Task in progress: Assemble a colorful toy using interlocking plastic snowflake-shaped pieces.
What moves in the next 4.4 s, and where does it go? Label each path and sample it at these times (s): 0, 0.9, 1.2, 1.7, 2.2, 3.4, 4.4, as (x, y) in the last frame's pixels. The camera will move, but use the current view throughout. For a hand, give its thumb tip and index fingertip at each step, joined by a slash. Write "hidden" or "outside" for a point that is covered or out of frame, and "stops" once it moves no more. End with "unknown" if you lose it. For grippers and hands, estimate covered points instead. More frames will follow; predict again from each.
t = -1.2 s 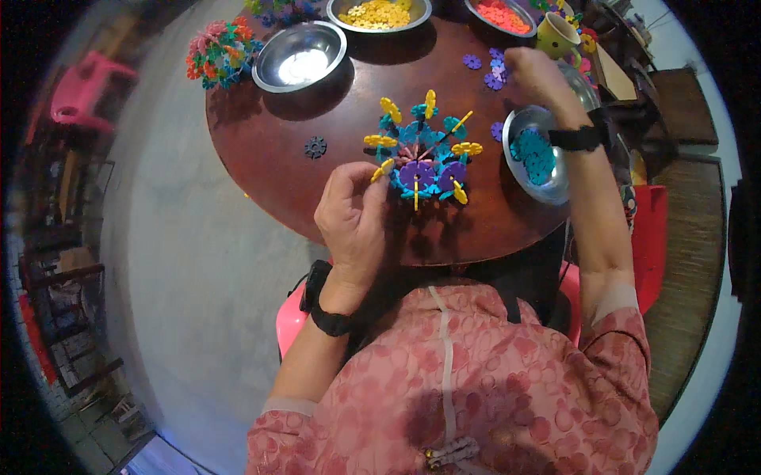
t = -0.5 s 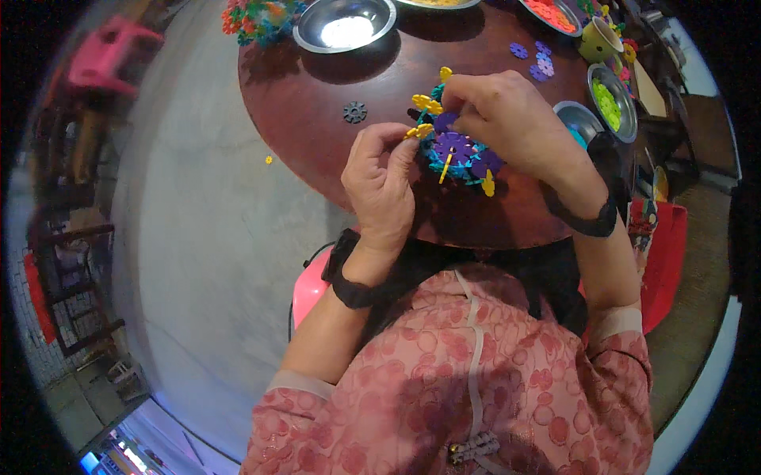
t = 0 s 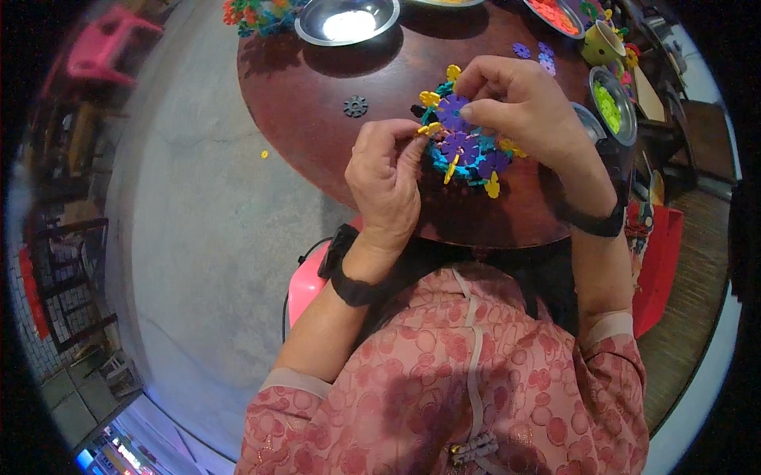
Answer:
multicolored snowflake toy assembly: (466, 140) (463, 149) (465, 153) (446, 140) (449, 134) (451, 135) (468, 145)
purple snowflake piece: (452, 113) (450, 133) (449, 138) (433, 150) (437, 147) (444, 148) (474, 174)
purple snowflake piece: (544, 121) (544, 121) (544, 121) (544, 121) (544, 121) (534, 118) (483, 137)
left hand: (420, 132)/(415, 126) (418, 152)/(425, 142) (427, 152)/(431, 145) (417, 140)/(405, 119) (420, 141)/(411, 133) (424, 137)/(419, 133) (447, 168)/(442, 161)
right hand: (468, 108)/(465, 96) (467, 133)/(461, 122) (460, 133)/(464, 125) (453, 143)/(444, 126) (550, 53)/(547, 40) (542, 126)/(535, 103) (486, 135)/(485, 124)

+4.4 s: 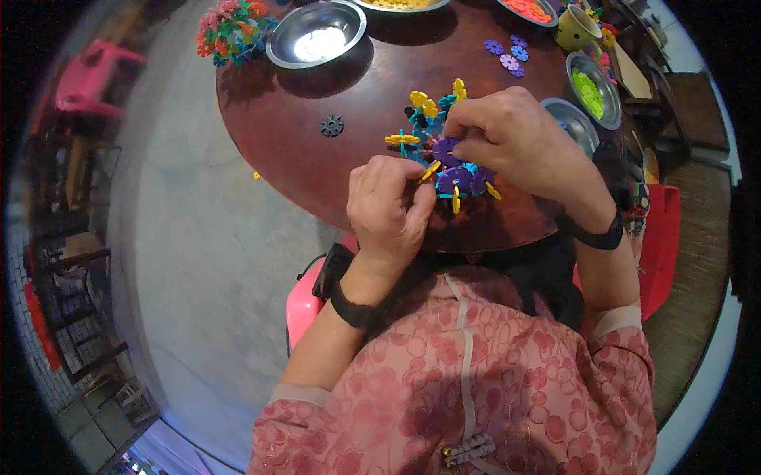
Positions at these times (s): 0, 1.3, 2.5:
purple snowflake piece: (454, 180) (443, 164) (449, 162)
purple snowflake piece: (446, 150) (395, 161) (358, 166)
left hand: (427, 177)/(420, 172) (399, 154)/(393, 150) (410, 153)/(402, 149)
right hand: (461, 140)/(459, 129) (456, 134)/(453, 122) (448, 130)/(445, 116)

